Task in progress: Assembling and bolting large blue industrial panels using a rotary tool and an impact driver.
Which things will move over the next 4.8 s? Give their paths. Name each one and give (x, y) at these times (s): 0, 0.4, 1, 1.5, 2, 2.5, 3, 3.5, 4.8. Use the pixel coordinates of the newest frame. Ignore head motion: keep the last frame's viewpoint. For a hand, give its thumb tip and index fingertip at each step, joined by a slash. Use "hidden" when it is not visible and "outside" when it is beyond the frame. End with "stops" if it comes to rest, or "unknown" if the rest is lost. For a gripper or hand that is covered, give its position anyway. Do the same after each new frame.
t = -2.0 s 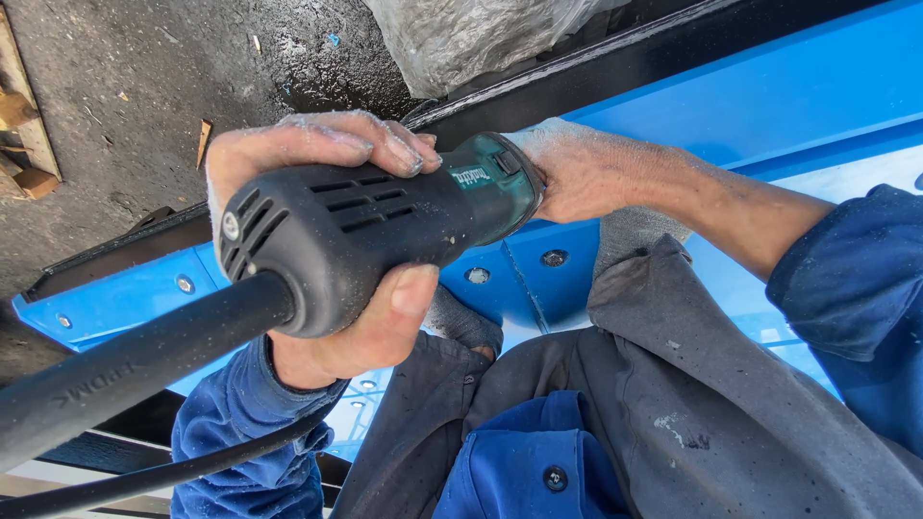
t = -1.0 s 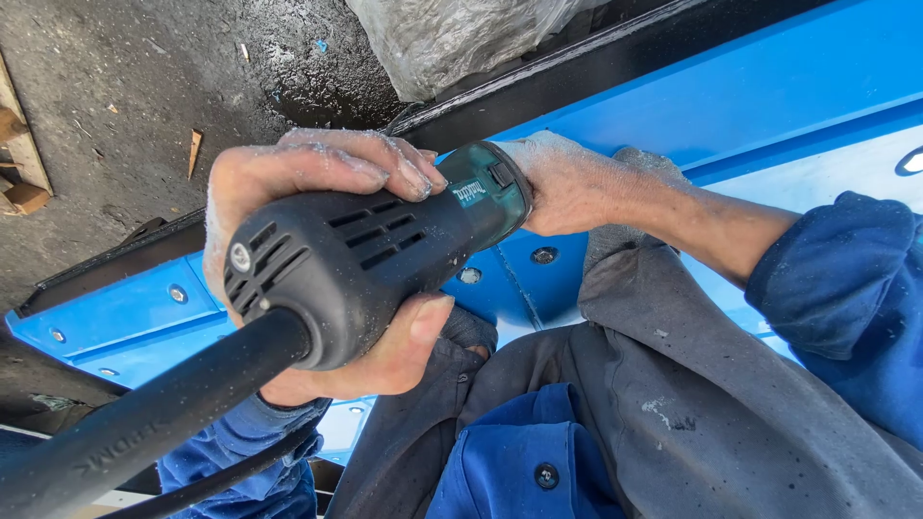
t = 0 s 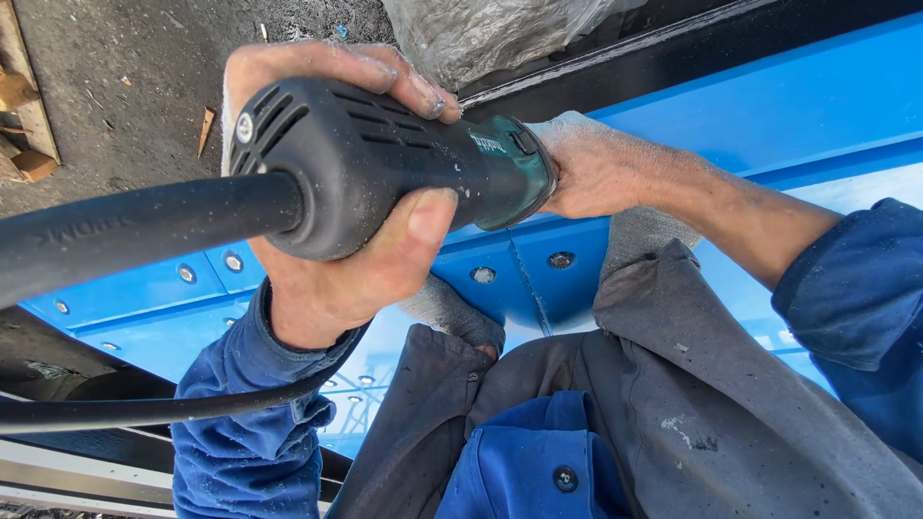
green and black corded die grinder: (425, 170) (426, 164) (437, 190) (451, 207) (437, 180) (467, 159) (483, 171) (455, 185) (469, 175)
left hand: (448, 203)/(361, 94) (451, 200)/(361, 79) (482, 235)/(391, 108) (512, 271)/(433, 128) (484, 208)/(393, 94) (526, 188)/(425, 80) (534, 234)/(443, 109) (523, 239)/(429, 126) (538, 226)/(453, 99)

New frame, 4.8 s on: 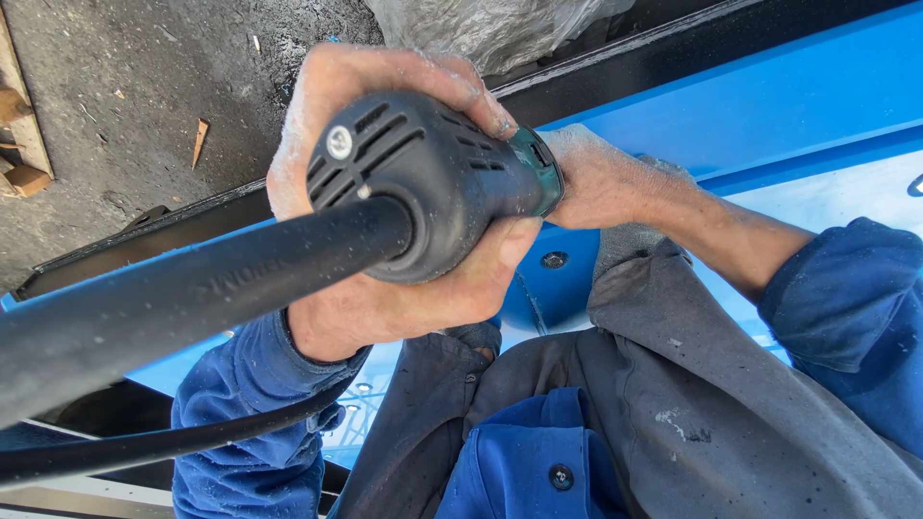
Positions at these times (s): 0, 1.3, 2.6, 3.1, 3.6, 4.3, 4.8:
green and black corded die grinder: (461, 180) (452, 289) (330, 357) (329, 351) (322, 349) stops
long narrow blue edge panel: (764, 107) (764, 107) (727, 122) (727, 107) (733, 123) (734, 115) (730, 115)
left hand: (527, 226)/(441, 107) (381, 379)/(395, 275) (366, 352)/(349, 363) (374, 349)/(355, 356) (367, 357)/(323, 390) (444, 255)/(405, 207) (520, 236)/(488, 122)
right hand: (520, 213)/(514, 177) (544, 223)/(487, 209) (567, 227)/(517, 114) (528, 173)/(546, 107) (536, 188)/(563, 115) (512, 138)/(534, 106) (531, 170)/(527, 132)

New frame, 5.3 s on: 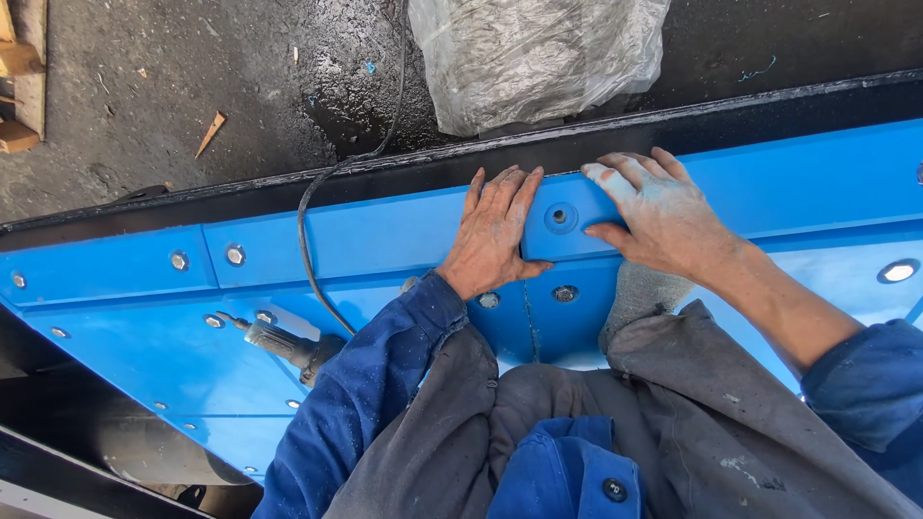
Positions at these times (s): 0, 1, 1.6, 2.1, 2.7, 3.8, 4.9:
left hand: (546, 270)/(537, 166) (552, 272)/(543, 165) (551, 276)/(542, 170) (555, 274)/(544, 171) (526, 243)/(517, 151) (882, 176)/outside outside
right hand: (593, 234)/(592, 174) (603, 237)/(602, 167) (608, 242)/(607, 175) (745, 185)/(794, 143) (786, 387)/(820, 393) outside outside

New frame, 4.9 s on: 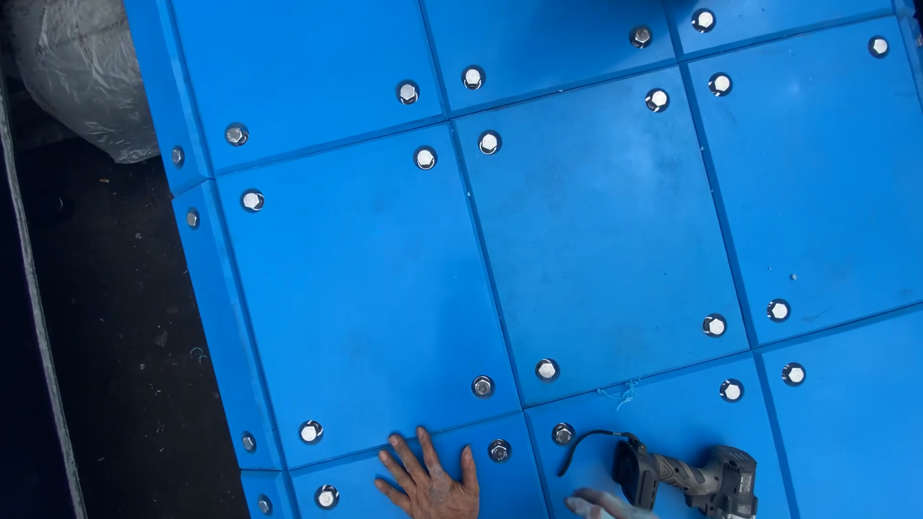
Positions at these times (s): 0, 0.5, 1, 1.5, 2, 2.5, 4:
left hand: (465, 455)/(416, 437) (460, 466)/(415, 448) (407, 234)/(370, 220) (384, 6)/outside outside stops
right hand: (575, 495)/(570, 467) (625, 154)/(659, 130) (635, 150)/(665, 128) (634, 153)/(664, 133) (550, 16)/outside outside outside

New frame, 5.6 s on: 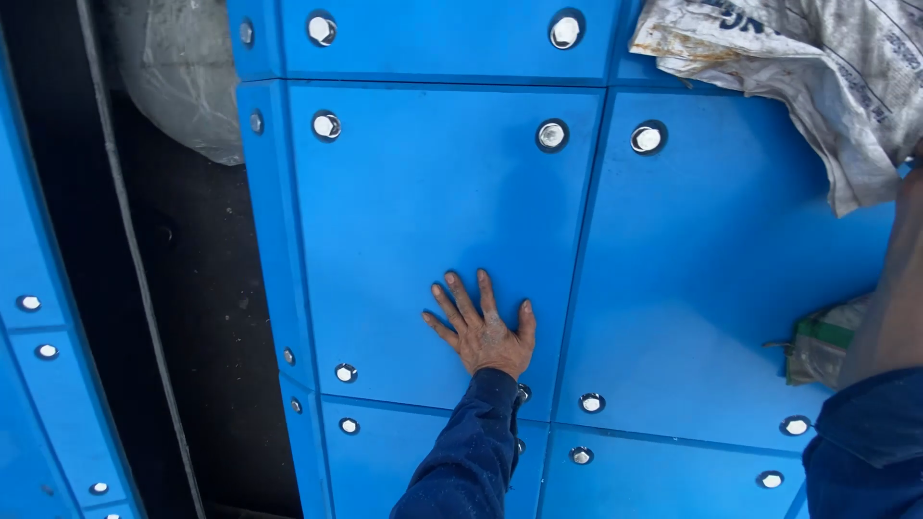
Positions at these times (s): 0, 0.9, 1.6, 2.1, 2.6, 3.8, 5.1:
white printed woven sack: (822, 65) (884, 72) (884, 72) (884, 72) (884, 72) (884, 72) hidden
handful of steel bolts and washers: hidden outside outside outside outside (854, 289) hidden
right hand: outside outside outside outside outside outside/(883, 247) unknown

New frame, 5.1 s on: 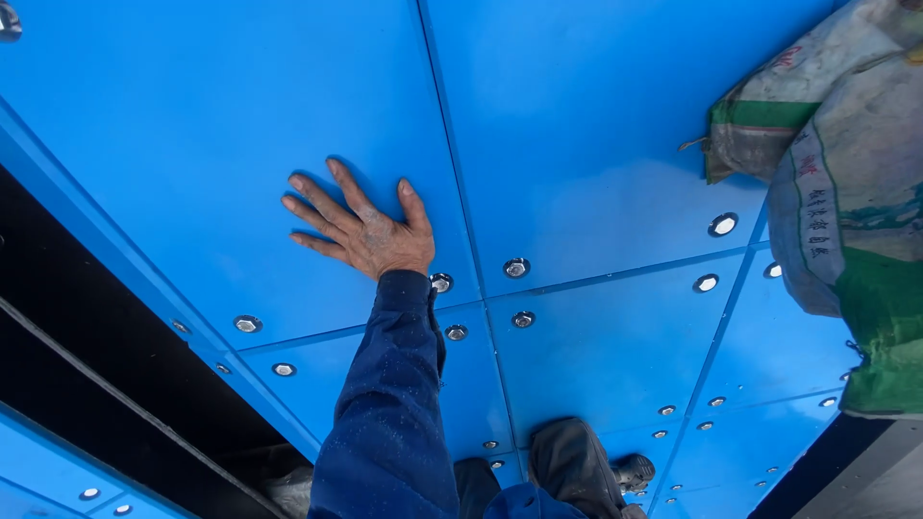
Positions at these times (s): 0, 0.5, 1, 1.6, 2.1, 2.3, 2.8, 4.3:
left hand: (402, 180)/(330, 160) (409, 177)/(338, 158) (410, 172)/(340, 154) (412, 186)/(352, 177) (406, 194)/(349, 195) (401, 175)/(327, 156) (401, 190)/(330, 168) (400, 187)/(329, 165)

